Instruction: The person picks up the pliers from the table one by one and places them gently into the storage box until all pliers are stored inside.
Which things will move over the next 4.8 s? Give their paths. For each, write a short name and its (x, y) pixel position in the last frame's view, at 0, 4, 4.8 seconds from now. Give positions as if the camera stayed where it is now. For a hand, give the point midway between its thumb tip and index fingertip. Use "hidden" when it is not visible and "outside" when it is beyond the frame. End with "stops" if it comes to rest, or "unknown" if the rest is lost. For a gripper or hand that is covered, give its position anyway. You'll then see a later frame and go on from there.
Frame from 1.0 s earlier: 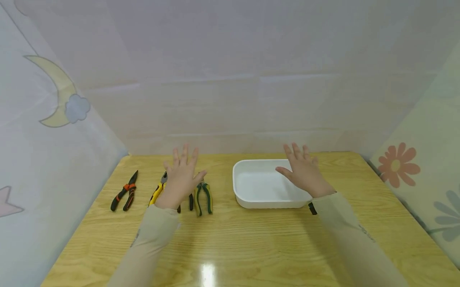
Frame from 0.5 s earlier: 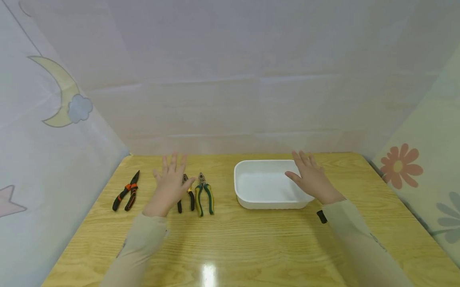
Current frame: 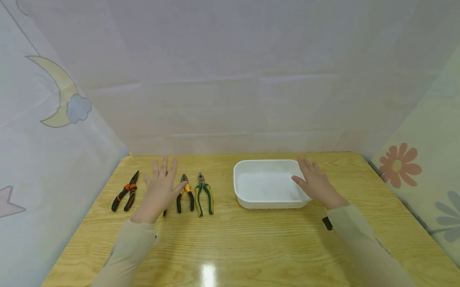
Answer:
left hand: (185, 170) (122, 195) (126, 192)
right hand: (301, 167) (316, 177) (316, 177)

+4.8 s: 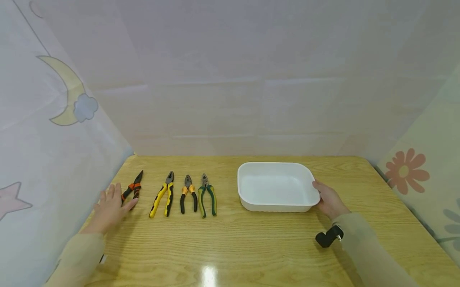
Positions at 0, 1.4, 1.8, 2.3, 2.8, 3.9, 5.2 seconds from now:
black and orange needle-nose pliers: (134, 189) (134, 189) (134, 189) (134, 189) (134, 188) (135, 186) (145, 173)
left hand: (130, 191) (133, 194) (133, 197) (133, 197) (133, 201) (138, 188) (142, 179)

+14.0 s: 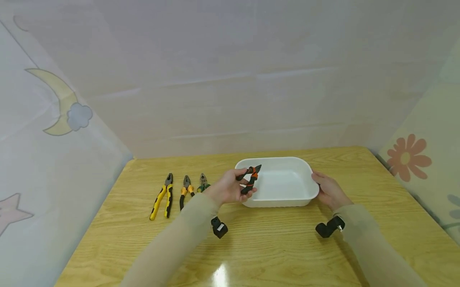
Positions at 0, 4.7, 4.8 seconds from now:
black and orange needle-nose pliers: (251, 175) (266, 183) (266, 183)
left hand: (255, 175) (242, 185) (242, 186)

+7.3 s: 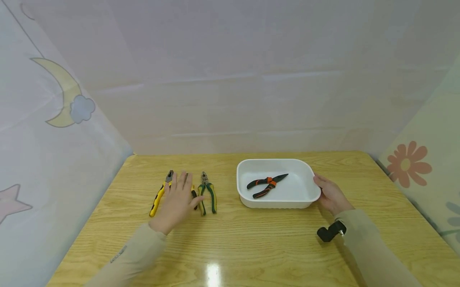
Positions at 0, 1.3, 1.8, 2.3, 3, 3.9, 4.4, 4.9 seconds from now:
left hand: (201, 186) (175, 190) (169, 193) (167, 196) (172, 195) (171, 195) (169, 198) (165, 203)

